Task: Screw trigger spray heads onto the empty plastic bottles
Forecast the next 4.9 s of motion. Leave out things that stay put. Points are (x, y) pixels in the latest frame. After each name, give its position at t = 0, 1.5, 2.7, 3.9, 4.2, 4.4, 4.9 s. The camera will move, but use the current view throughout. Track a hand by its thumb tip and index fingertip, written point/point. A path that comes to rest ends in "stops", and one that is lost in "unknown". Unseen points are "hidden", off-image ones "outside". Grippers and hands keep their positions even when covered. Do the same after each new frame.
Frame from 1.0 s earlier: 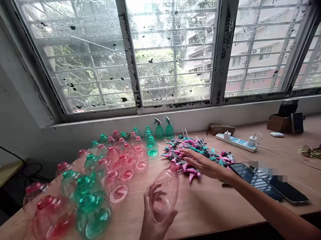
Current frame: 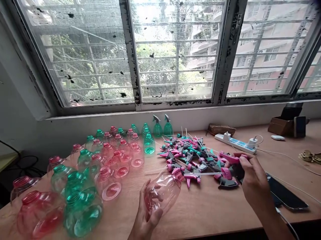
translucent pink plastic bottle: (164, 192) (173, 206) (174, 203) stops
pink and grey trigger spray head: (235, 165) (209, 203) (210, 198) (212, 196) stops
left hand: (157, 204)/(151, 181) (171, 222)/(161, 184) (169, 227)/(162, 185) (171, 219)/(159, 183) (171, 227)/(161, 185) (171, 222)/(158, 183) (170, 223)/(157, 182)
right hand: (240, 155)/(232, 153) (193, 209)/(193, 203) (195, 204)/(192, 195) (197, 199)/(195, 200) (196, 201)/(193, 198) (197, 199)/(193, 194) (196, 199)/(192, 192)

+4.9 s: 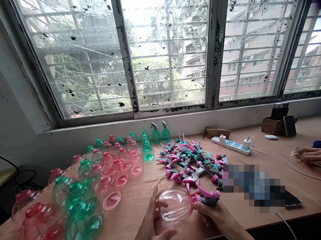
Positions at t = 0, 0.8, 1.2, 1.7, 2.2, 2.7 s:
left hand: (170, 228)/(157, 188) (169, 228)/(158, 189) (169, 227)/(159, 189) (171, 230)/(159, 190) (170, 236)/(159, 189) (168, 236)/(160, 190)
right hand: (194, 202)/(191, 196) (196, 199)/(194, 199) (196, 198)/(195, 201) (195, 199)/(196, 206) (195, 201)/(197, 211) (195, 202)/(193, 204)

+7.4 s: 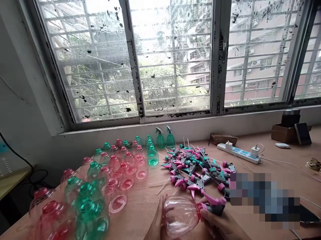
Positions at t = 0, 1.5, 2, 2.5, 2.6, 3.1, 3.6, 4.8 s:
pink and grey trigger spray head: (215, 207) (216, 201) stops
left hand: outside/(166, 193) (175, 236)/(165, 198) (173, 236)/(167, 199) (173, 232)/(168, 198) (176, 239)/(165, 196) outside/(165, 196) outside/(165, 196) (174, 234)/(166, 198)
right hand: (201, 208)/(198, 207) (203, 202)/(202, 205) (205, 199)/(205, 203) (204, 198)/(204, 204) (204, 198)/(205, 206) (204, 198)/(205, 205) (204, 199)/(203, 204) (203, 199)/(202, 204)

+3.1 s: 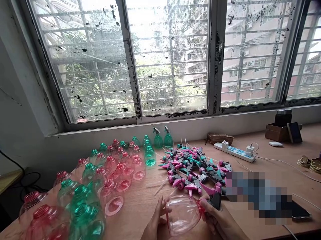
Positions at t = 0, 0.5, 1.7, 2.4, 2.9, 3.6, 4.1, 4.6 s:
left hand: outside/(163, 196) outside/(163, 196) (172, 235)/(163, 199) (174, 239)/(161, 197) outside/(162, 197) (174, 239)/(162, 197) stops

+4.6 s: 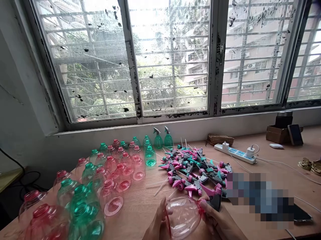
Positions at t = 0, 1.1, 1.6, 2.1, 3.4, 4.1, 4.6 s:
right hand: (201, 199)/(200, 203) (202, 199)/(202, 205) (203, 198)/(204, 209) (203, 199)/(203, 208) (200, 200)/(202, 211) stops

